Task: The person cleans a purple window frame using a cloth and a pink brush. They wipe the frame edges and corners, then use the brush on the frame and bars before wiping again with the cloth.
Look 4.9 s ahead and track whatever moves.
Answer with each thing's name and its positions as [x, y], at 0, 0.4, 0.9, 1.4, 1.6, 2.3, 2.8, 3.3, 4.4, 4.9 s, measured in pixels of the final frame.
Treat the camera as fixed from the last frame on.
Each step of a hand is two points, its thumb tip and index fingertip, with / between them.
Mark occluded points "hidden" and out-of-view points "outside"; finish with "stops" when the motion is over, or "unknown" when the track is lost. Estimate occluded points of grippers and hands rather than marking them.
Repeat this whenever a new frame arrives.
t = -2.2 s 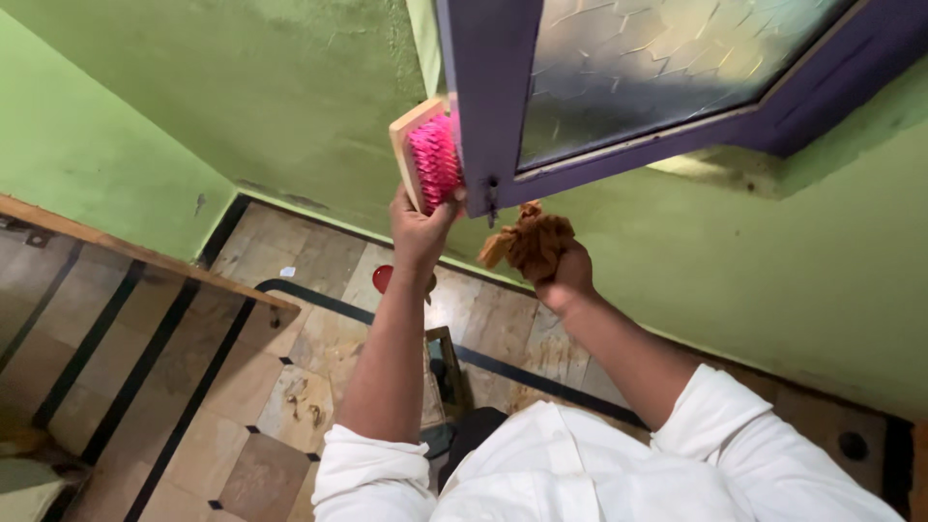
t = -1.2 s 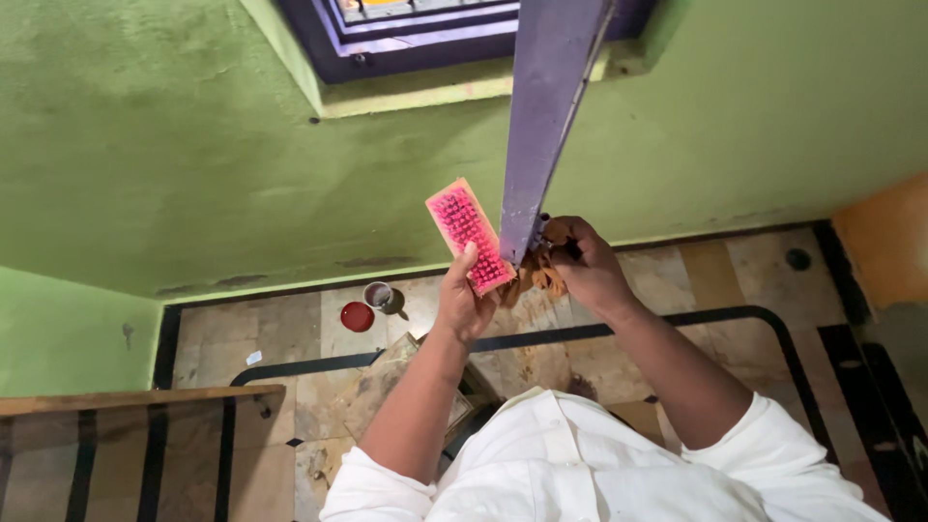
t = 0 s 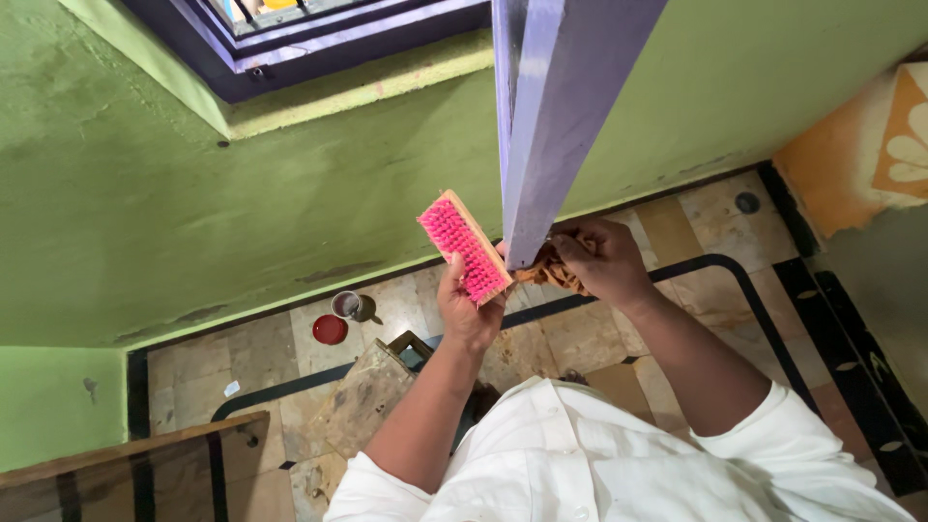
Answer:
pink scrub brush: [464, 246] [467, 243] [450, 251] [450, 258] [453, 227] [421, 260] [362, 274] [352, 291] [459, 199] [522, 84]
orange-brown cloth: [558, 264] [539, 278] [523, 253] [503, 246] [481, 206] [521, 202] [491, 183] [480, 145] [524, 109] [618, 68]
purple window shutter with glass pane: [558, 101] [560, 101] [566, 97] [560, 94] [569, 102] [451, 80] [436, 82] [431, 50] [416, 29] [416, 29]
left hand: [454, 253]/[483, 239] [458, 250]/[483, 236] [442, 260]/[455, 234] [436, 264]/[455, 246] [429, 232]/[453, 215] [441, 258]/[438, 241] [396, 256]/[384, 250] [374, 294]/[342, 258] [442, 196]/[459, 182] [519, 75]/[515, 80]
right hand: [557, 241]/[553, 234] [537, 268]/[541, 263] [563, 231]/[528, 217] [534, 217]/[505, 207] [536, 190]/[493, 186] [522, 176]/[527, 184] [500, 157]/[484, 149] [493, 141]/[497, 121] [531, 121]/[540, 113] [629, 81]/[647, 63]

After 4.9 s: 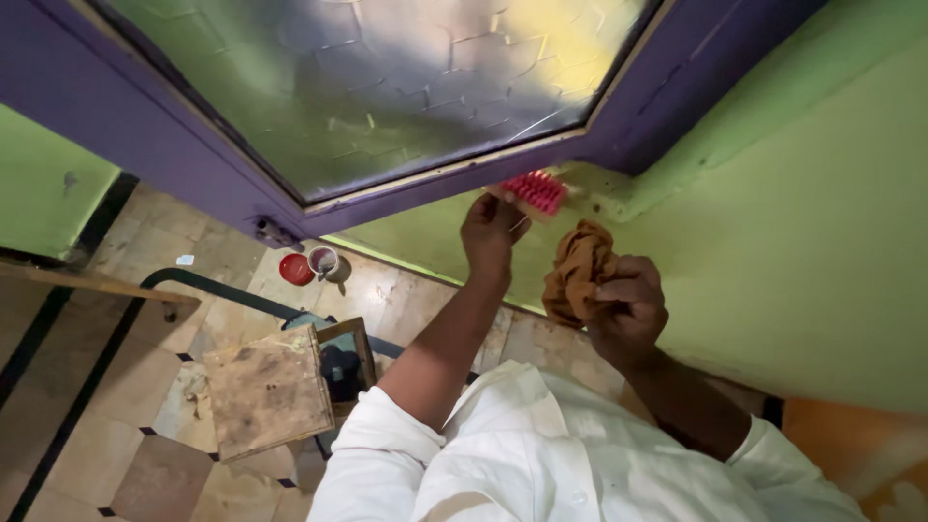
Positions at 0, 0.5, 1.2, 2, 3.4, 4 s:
orange-brown cloth: [577, 273] [499, 250] [393, 261] [472, 231] [341, 219] [355, 196]
purple window shutter with glass pane: [420, 87] [420, 87] [431, 118] [423, 104] [416, 98] [413, 71]
left hand: [511, 196]/[509, 194] [459, 241]/[492, 231] [348, 259]/[357, 236] [444, 236]/[432, 205] [324, 211]/[315, 184] [338, 199]/[333, 169]
right hand: [581, 290]/[602, 290] [526, 258]/[531, 238] [425, 240]/[413, 218] [508, 233]/[498, 200] [342, 214]/[331, 179] [369, 202]/[348, 183]

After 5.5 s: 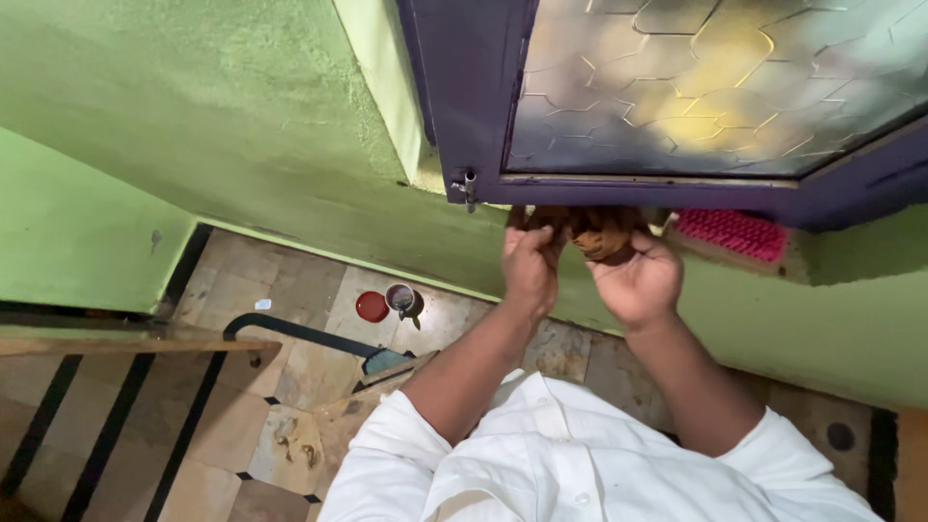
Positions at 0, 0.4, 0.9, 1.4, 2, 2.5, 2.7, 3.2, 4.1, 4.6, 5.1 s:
orange-brown cloth: [594, 232] [476, 231] [632, 221] [565, 226] [480, 206] [557, 196] [486, 204] [456, 118] [456, 114] [591, 104] outside
purple window shutter with glass pane: [689, 87] [688, 83] [681, 70] [691, 60] [685, 29] outside outside outside outside outside outside
left hand: [543, 234]/[522, 195] [451, 224]/[420, 191] [605, 214]/[591, 170] [537, 222]/[510, 185] [458, 197]/[436, 162] [551, 215]/[548, 189] [481, 215]/[475, 176] [464, 104]/[444, 69] [456, 101]/[453, 103] [493, 174]/[532, 116] [435, 78]/[444, 46]
right hand: [630, 233]/[610, 203] [514, 226]/[491, 200] [673, 228]/[665, 199] [601, 225]/[580, 201] [515, 201]/[489, 184] [560, 223]/[554, 198] [733, 123]/[702, 66] [592, 70]/[585, 7] outside [587, 126]/[598, 93] outside

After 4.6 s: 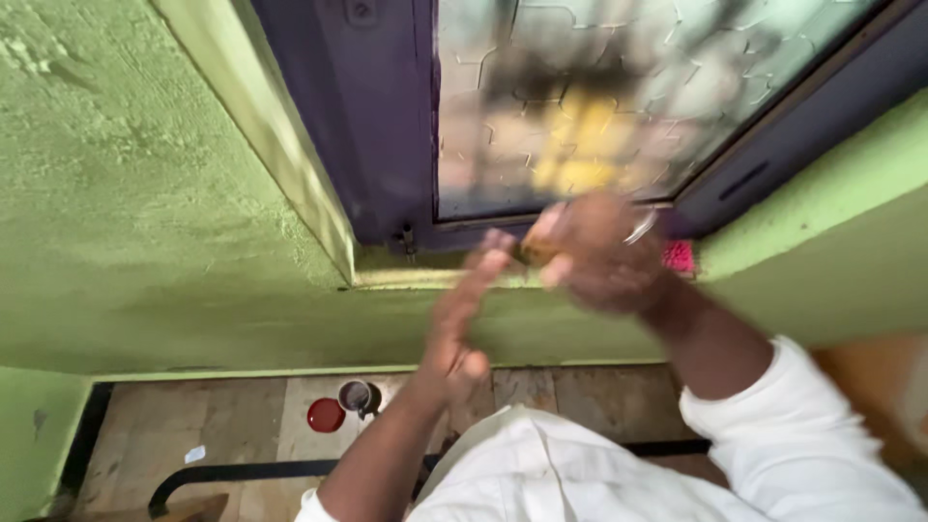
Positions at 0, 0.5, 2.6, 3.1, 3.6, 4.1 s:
orange-brown cloth: [541, 246] [554, 26] hidden [638, 168] [429, 1] [647, 217]
purple window shutter with glass pane: [594, 104] [607, 103] [575, 99] [570, 96] [613, 85] [570, 110]
left hand: [463, 332]/[483, 255] [369, 226]/[368, 185] [412, 230]/[365, 200] [397, 227]/[369, 203] [380, 232]/[389, 231] [361, 241]/[372, 226]
right hand: [541, 264]/[546, 239] [486, 80]/[485, 17] unknown

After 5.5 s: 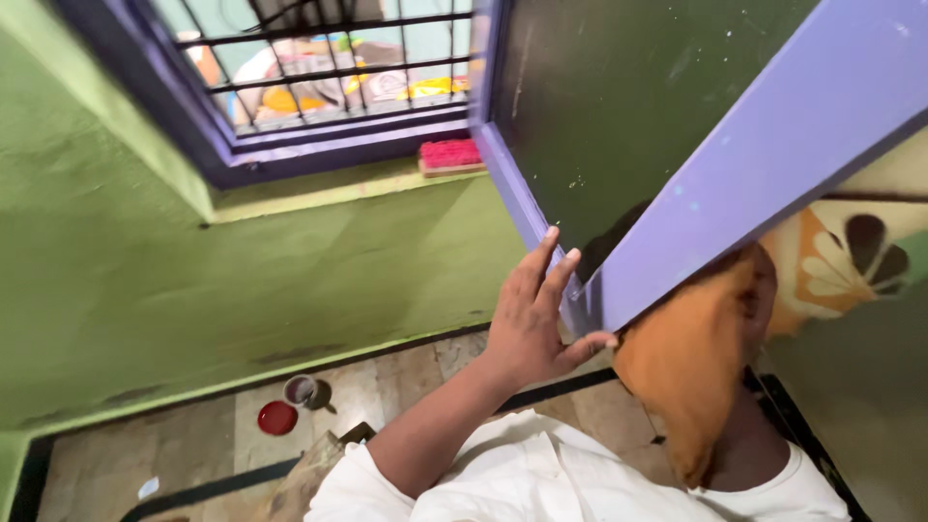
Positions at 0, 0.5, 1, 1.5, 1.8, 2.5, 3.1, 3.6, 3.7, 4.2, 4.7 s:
orange-brown cloth: [693, 355] [717, 292] [709, 121] [581, 150] [560, 214] [612, 259] [582, 252] [490, 180] [477, 174] [450, 16] [464, 18]
purple window shutter with glass pane: [652, 123] [690, 103] [690, 58] [668, 102] stops
left hand: [613, 348]/[567, 252] [633, 378]/[616, 278] [556, 173]/[563, 131] [534, 183]/[523, 128] [542, 219]/[534, 167] [566, 257]/[582, 244] [574, 236]/[561, 200] [475, 177]/[480, 157] [461, 166]/[469, 151] [448, 30]/outside [470, 39]/[476, 4]
right hand: [707, 281]/[727, 246] [763, 286]/[773, 266] [724, 136]/[740, 113] [546, 124]/[549, 86] [535, 195]/[544, 158] [627, 261]/[633, 209] [611, 265]/[580, 239] [495, 179]/[491, 159] [460, 186]/[466, 149] [444, 193]/[442, 188] [454, 216]/[448, 213]

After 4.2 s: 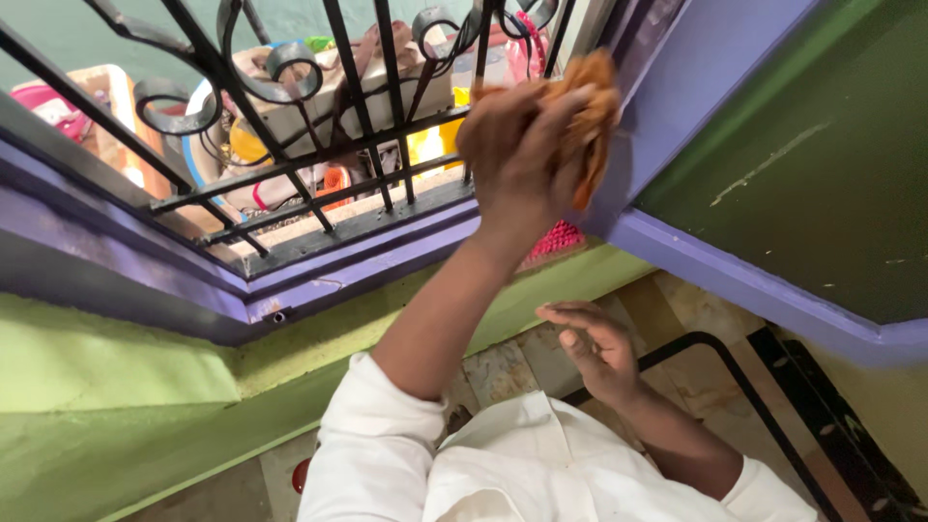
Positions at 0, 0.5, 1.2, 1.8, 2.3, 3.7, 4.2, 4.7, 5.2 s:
orange-brown cloth: [580, 116] [567, 89] [560, 83] [557, 88] [536, 124] [562, 133] [543, 160] [520, 174] [541, 164]
left hand: [571, 133]/[567, 95] [577, 119]/[588, 71] [580, 104]/[614, 47] [564, 98]/[607, 50] [557, 139]/[590, 83] [551, 157]/[579, 124] [545, 184]/[547, 133] [546, 185]/[548, 173] [542, 170]/[543, 145]
right hand: [561, 336]/[546, 316] [557, 339]/[542, 329] [570, 295]/[563, 265] [577, 339]/[566, 324] [583, 341]/[570, 326] [580, 344]/[567, 331] stops

